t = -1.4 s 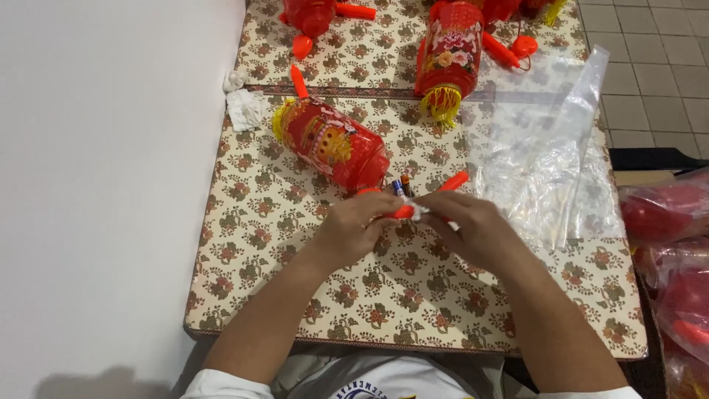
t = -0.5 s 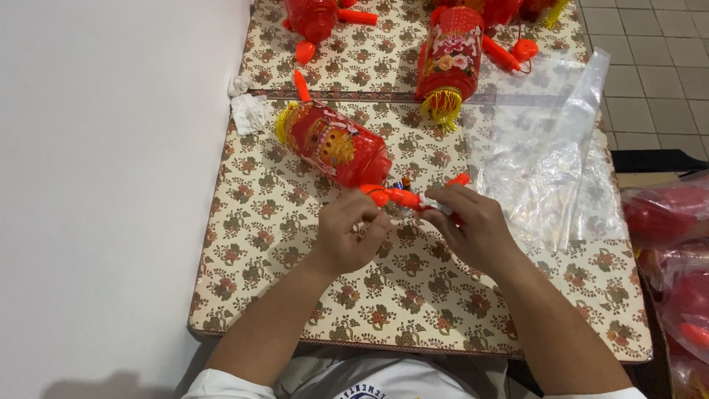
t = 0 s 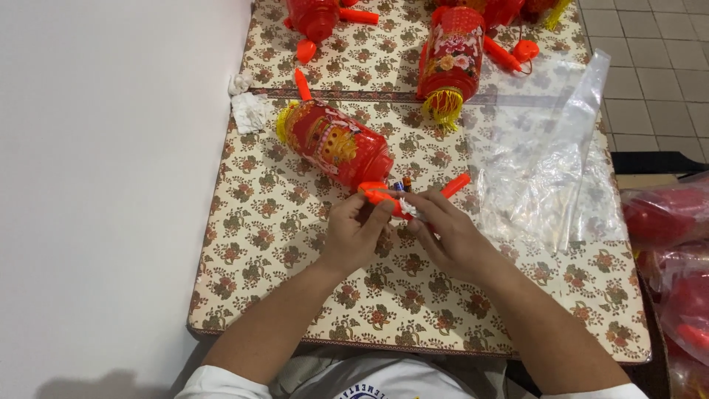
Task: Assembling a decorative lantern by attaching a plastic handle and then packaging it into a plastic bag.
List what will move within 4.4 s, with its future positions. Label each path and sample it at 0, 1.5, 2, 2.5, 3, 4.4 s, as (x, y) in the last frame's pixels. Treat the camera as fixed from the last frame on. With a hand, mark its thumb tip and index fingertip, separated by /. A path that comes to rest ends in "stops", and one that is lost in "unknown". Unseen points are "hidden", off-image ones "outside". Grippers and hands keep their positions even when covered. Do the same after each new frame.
orange plastic lantern handle with wire: (397, 208) (404, 219) (391, 216) (400, 225) (403, 228) (378, 234)
small white wiping tissue: (408, 207) (409, 213) (409, 223) (412, 213) (399, 228) (383, 231)
left hand: (389, 204)/(396, 205) (392, 217)/(398, 204) (363, 198)/(379, 191) (375, 199)/(392, 198) (390, 204)/(405, 207) (371, 195)/(403, 191)
right hand: (412, 219)/(399, 193) (415, 227)/(407, 231) (412, 233)/(404, 241) (425, 212)/(411, 199) (416, 218)/(403, 218) (402, 230)/(390, 232)

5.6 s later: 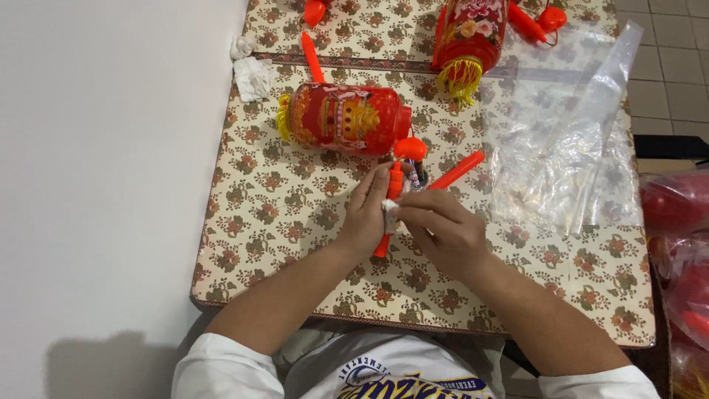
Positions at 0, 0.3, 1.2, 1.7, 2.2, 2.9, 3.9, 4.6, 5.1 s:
small white wiping tissue: (390, 213) (389, 223) (403, 203) (399, 196) (393, 211) (399, 203) (386, 226) (391, 228) (405, 210)
left hand: (382, 177)/(409, 171) (392, 173)/(422, 171) (388, 171)/(413, 166) (390, 171)/(418, 171) (395, 172)/(417, 169) (393, 171)/(419, 165) (379, 166)/(404, 164) (372, 161)/(399, 155) (390, 167)/(411, 163)
right hand: (402, 211)/(390, 211) (400, 217)/(395, 214) (411, 209)/(403, 209) (407, 199)/(403, 189) (396, 217)/(392, 213) (396, 206)/(394, 204) (391, 234)/(385, 228) (392, 227)/(377, 216) (407, 215)/(400, 194)

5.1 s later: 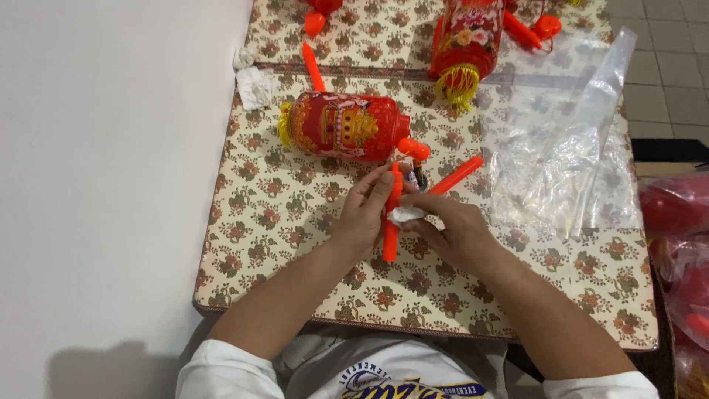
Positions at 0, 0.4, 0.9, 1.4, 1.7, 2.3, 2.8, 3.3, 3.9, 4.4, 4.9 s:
red lantern with gold tower print and yellow tassel: (346, 126) (341, 141) (345, 134) (344, 135) (344, 135) (344, 135) (344, 135) (345, 132) (345, 138) (343, 145) (345, 144)
orange plastic lantern handle with wire: (392, 215) (391, 224) (398, 225) (394, 221) (393, 220) (390, 218) (392, 221) (391, 217) (394, 221) (392, 222) (401, 228)
small white wiping tissue: (404, 215) (400, 210) (407, 205) (392, 230) (396, 227) (397, 219) (400, 207) (394, 223) (405, 209) (388, 246) (409, 204)
left hand: (388, 173)/(409, 168) (383, 180)/(408, 179) (392, 185)/(418, 179) (391, 179)/(417, 172) (391, 176)/(417, 170) (386, 178)/(411, 173) (388, 181)/(409, 176) (388, 176)/(410, 169) (385, 185)/(402, 180) (387, 186)/(403, 182) (382, 191)/(418, 184)
right hand: (406, 220)/(399, 200) (399, 212)/(403, 207) (409, 210)/(412, 205) (398, 236)/(398, 236) (399, 233)/(398, 234) (403, 227)/(399, 226) (409, 216)/(404, 215) (400, 231)/(396, 233) (407, 210)/(403, 212) (390, 248)/(394, 249) (405, 210)/(407, 209)

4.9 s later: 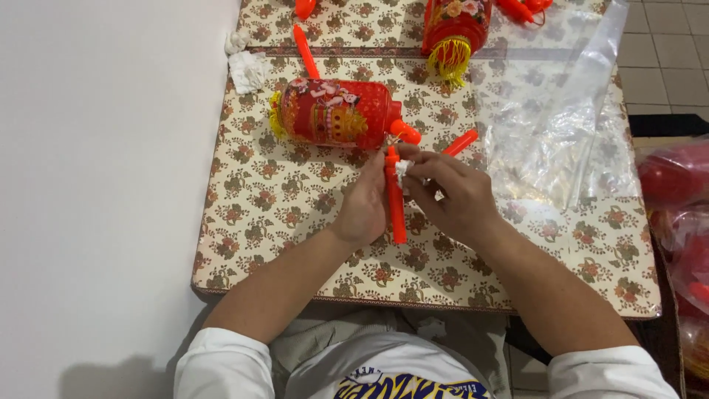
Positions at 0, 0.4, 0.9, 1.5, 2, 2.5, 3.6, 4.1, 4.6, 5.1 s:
orange plastic lantern handle with wire: (395, 196) (384, 177) (382, 177) (377, 184) (379, 192) (377, 192) (386, 194) (385, 193) (387, 192) (380, 188)
small white wiping tissue: (402, 170) (389, 210) (403, 189) (370, 225) (381, 208) (387, 192) (390, 179) (388, 179) (389, 184) (385, 204)
left hand: (374, 159)/(411, 152) (375, 148)/(389, 149) (360, 137)/(375, 138) (375, 146)/(379, 143) (372, 147)/(392, 144) (364, 149)/(389, 158) (362, 151)/(396, 156) (366, 149)/(390, 153) (369, 149)/(396, 152) (362, 146)/(388, 152)
right hand: (398, 176)/(400, 174) (395, 226)/(396, 226) (407, 194)/(402, 191) (374, 238)/(369, 235) (383, 216)/(380, 218) (395, 197)/(389, 197) (398, 185)/(390, 185) (394, 182)/(390, 180) (391, 192)/(385, 189) (392, 211)/(386, 212)

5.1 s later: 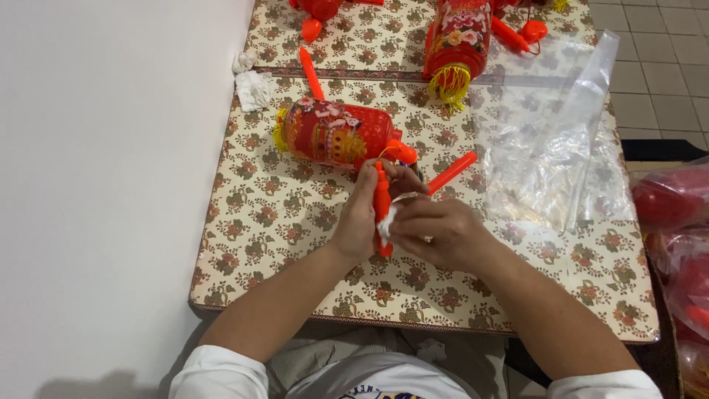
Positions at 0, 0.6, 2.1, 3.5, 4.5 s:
red lantern with gold tower print and yellow tassel: (337, 134) (337, 131) (334, 140) (336, 135) (330, 151)
orange plastic lantern handle with wire: (382, 208) (384, 203) (383, 209) (417, 204) (422, 205)
small white wiping tissue: (387, 224) (381, 232) (387, 220) (438, 177) (433, 182)
left hand: (365, 167)/(390, 173) (387, 170)/(389, 166) (365, 169)/(404, 161) (423, 214)/(420, 168) (422, 216)/(418, 170)
right hand: (394, 232)/(388, 232) (383, 240)/(380, 241) (392, 230)/(389, 231) (448, 175)/(446, 169) (433, 186)/(425, 184)

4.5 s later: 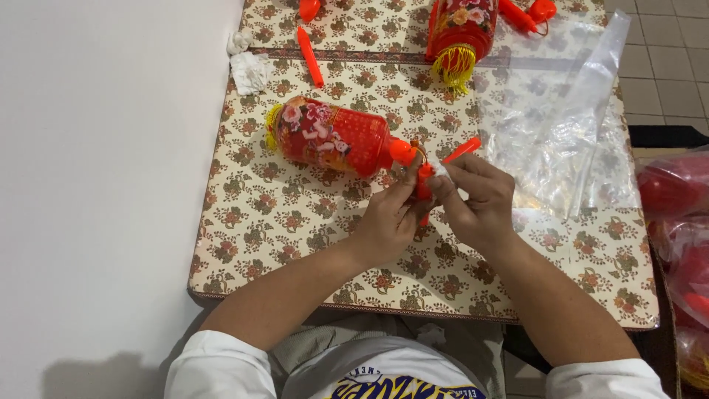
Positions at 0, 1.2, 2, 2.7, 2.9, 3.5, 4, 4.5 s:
red lantern with gold tower print and yellow tassel: (330, 136) (330, 134) (336, 124) stops
orange plastic lantern handle with wire: (424, 192) (424, 194) (403, 183) (405, 177) (403, 176) (405, 183) stops
small white wiping tissue: (436, 168) (427, 173) (415, 176) (413, 178) (414, 178) (414, 184) (417, 182) (420, 180)
left hand: (425, 203)/(422, 156) (433, 207)/(422, 161) (408, 197)/(415, 160) (404, 197)/(413, 159) (400, 189)/(411, 152) (398, 190)/(409, 158) (399, 193)/(409, 160) (398, 185)/(408, 151)
right hand: (437, 173)/(428, 171) (431, 176)/(430, 174) (423, 180)/(414, 171) (419, 179)/(413, 168) (416, 181)/(413, 166) (422, 176)/(412, 173) (423, 174)/(413, 171) (424, 171)/(418, 166)

